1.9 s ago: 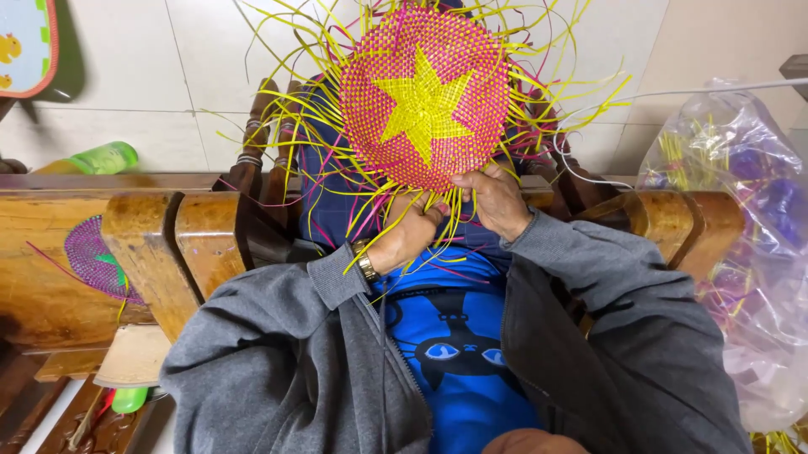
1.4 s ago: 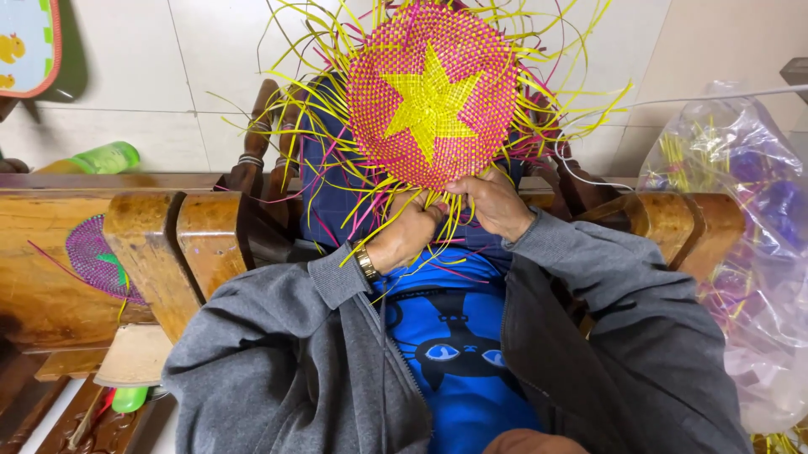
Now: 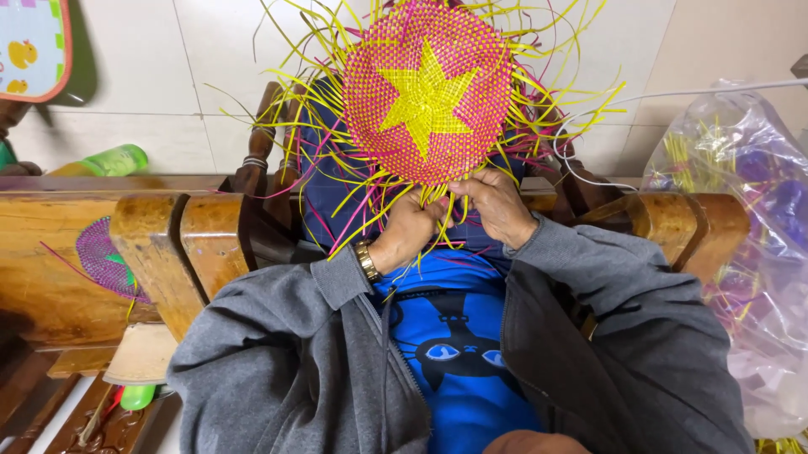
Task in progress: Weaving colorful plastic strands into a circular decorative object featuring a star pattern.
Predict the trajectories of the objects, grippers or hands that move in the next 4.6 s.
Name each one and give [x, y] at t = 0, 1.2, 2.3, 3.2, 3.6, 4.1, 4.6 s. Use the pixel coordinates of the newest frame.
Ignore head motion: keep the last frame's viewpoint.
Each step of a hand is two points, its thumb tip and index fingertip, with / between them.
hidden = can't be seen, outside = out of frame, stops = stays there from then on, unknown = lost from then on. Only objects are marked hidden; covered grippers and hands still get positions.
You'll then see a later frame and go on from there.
pink woven disc with yellow star and loose strands: [427, 96] [426, 95] [429, 97] [428, 88] [447, 91] [448, 87] [442, 86]
left hand: [447, 199]/[449, 212] [446, 184]/[454, 204] [441, 193]/[448, 210] [451, 193]/[457, 204] [462, 189]/[466, 201] [479, 173]/[475, 182] [469, 174]/[466, 189]
right hand: [450, 183]/[457, 190] [445, 187]/[451, 189] [452, 153]/[451, 171] [431, 178]/[433, 189] [441, 177]/[444, 181] [452, 167]/[460, 169] [451, 160]/[456, 167]

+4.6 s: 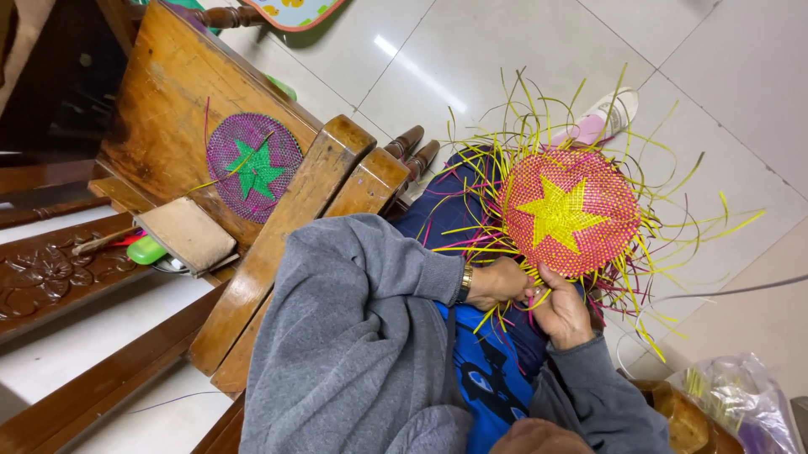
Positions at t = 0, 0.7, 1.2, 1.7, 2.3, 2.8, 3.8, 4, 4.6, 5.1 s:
left hand: [537, 285]/[529, 294] [529, 291]/[527, 294] [527, 297]/[524, 299] [530, 289]/[529, 300] [529, 304]/[524, 306] [533, 297]/[527, 303] [528, 291]/[522, 294] [529, 292]/[522, 295] [529, 305]/[523, 308] [528, 283]/[521, 291]
right hand: [538, 263]/[536, 272] [533, 264]/[530, 273] [527, 267]/[526, 277] [527, 267]/[525, 281] [529, 256]/[522, 267] [530, 266]/[522, 276] [532, 268]/[527, 277] [528, 269]/[526, 278] [546, 257]/[548, 258] [528, 267]/[527, 276]

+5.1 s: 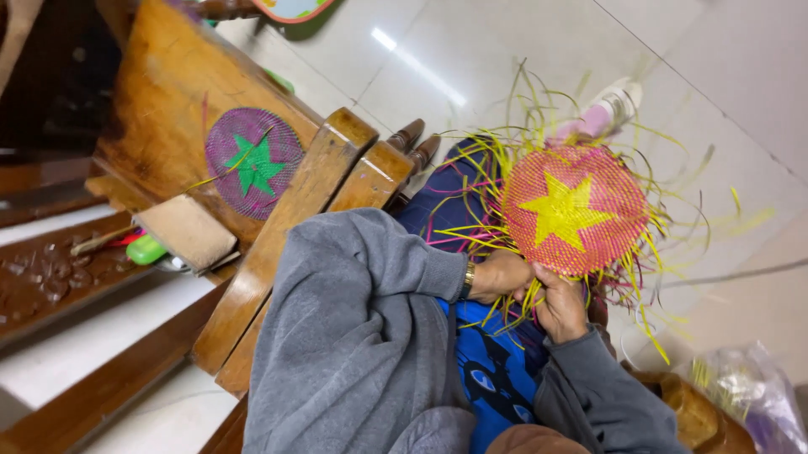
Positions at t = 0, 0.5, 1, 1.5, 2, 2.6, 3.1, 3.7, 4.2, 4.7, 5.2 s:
pink woven disc with yellow star and loose strands: [569, 212] [600, 186] [581, 217] [572, 208] [568, 208] [575, 209] [579, 206] [568, 210] stops
left hand: [532, 278]/[525, 286] [546, 284]/[545, 292] [530, 285]/[529, 290] [521, 281]/[516, 285] [534, 292]/[529, 295] [526, 292]/[526, 296] [537, 288]/[531, 292] [526, 274]/[518, 279] [531, 289]/[527, 298] stops
right hand: [532, 263]/[531, 271] [561, 244]/[565, 236] [545, 268]/[555, 255] [540, 267]/[540, 264] [536, 263]/[539, 271] [542, 258]/[547, 253] [542, 256]/[549, 246] [541, 257]/[540, 264] [529, 264]/[529, 272] [533, 259]/[531, 269] [536, 257]/[533, 269]

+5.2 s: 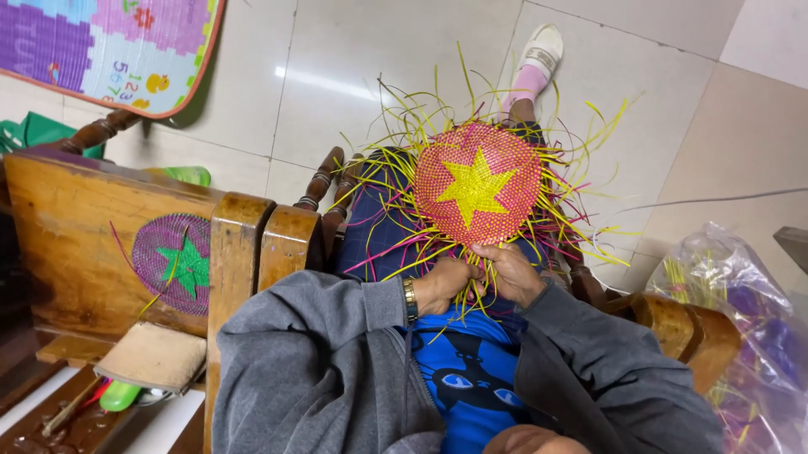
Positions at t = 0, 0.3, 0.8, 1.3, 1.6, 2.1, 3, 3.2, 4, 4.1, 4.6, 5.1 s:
pink woven disc with yellow star and loose strands: [477, 185] [477, 183] [477, 184] [478, 184] [478, 184] [494, 176] [486, 181] [487, 183] [487, 185] [495, 179] [511, 172] [498, 175]
left hand: [483, 271]/[483, 279] [484, 273]/[481, 282] [482, 275]/[481, 281] [483, 274]/[481, 281] [483, 274]/[482, 280] [474, 254]/[474, 251] [467, 263]/[472, 261] [467, 252]/[474, 255] [467, 264]/[468, 271] [469, 269]/[471, 275] [494, 300]/[504, 311] [480, 238]/[478, 255]
right hand: [475, 237]/[477, 248] [475, 235]/[476, 248] [476, 232]/[479, 246] [474, 235]/[478, 248] [475, 235]/[478, 249] [485, 227]/[488, 234] [478, 239]/[483, 244] [470, 244]/[478, 249] [473, 242]/[479, 243] [479, 237]/[486, 237] [492, 226]/[498, 224] [492, 226]/[491, 221]

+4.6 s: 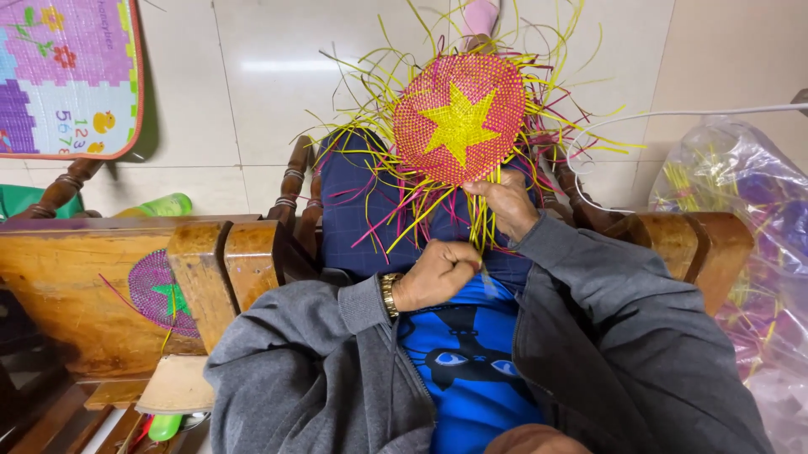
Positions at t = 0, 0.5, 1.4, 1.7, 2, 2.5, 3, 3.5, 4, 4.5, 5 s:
pink woven disc with yellow star and loose strands: [460, 121] [450, 127] [441, 146] [440, 146] [438, 148] [443, 147] stops
left hand: [472, 263]/[483, 272] [447, 200]/[447, 219] [477, 248]/[500, 233] [478, 258]/[507, 227] [478, 259]/[513, 227] [478, 254]/[490, 251] [479, 258]/[488, 259] stops
right hand: [457, 183]/[464, 179] [459, 183]/[459, 177] [457, 205]/[482, 229] [456, 212]/[476, 236] [455, 216]/[469, 240] [444, 215]/[456, 238] [451, 212]/[459, 225] [448, 213]/[455, 226] [454, 207]/[459, 218] stops

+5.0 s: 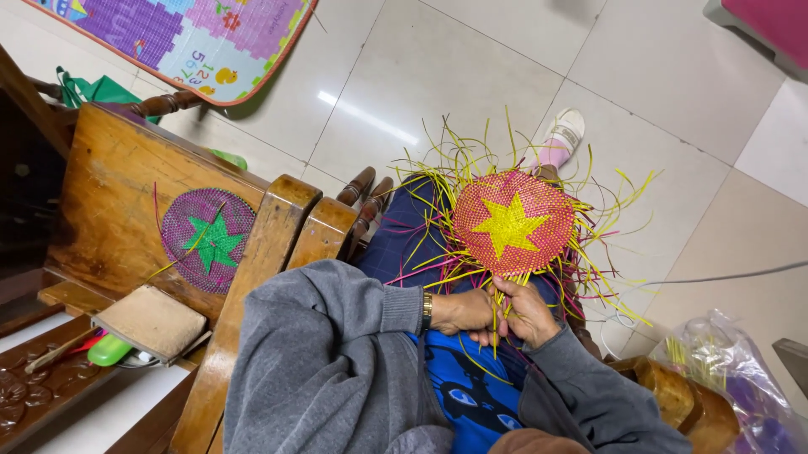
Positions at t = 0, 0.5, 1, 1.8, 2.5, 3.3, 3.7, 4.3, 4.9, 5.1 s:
left hand: [500, 329]/[507, 333] [498, 331]/[505, 333] [499, 330]/[504, 333] [499, 328]/[504, 332] [501, 331]/[502, 332] [512, 338]/[526, 333] [512, 276]/[516, 267] [506, 297]/[519, 277] [505, 301]/[518, 288] [508, 297]/[519, 281]
right hand: [491, 275]/[490, 288] [491, 275]/[489, 289] [493, 274]/[491, 288] [495, 273]/[492, 288] [496, 271]/[494, 285] [505, 269]/[508, 276] [497, 280]/[497, 277] [490, 295]/[487, 291] [493, 298]/[490, 297] [495, 292]/[497, 297]

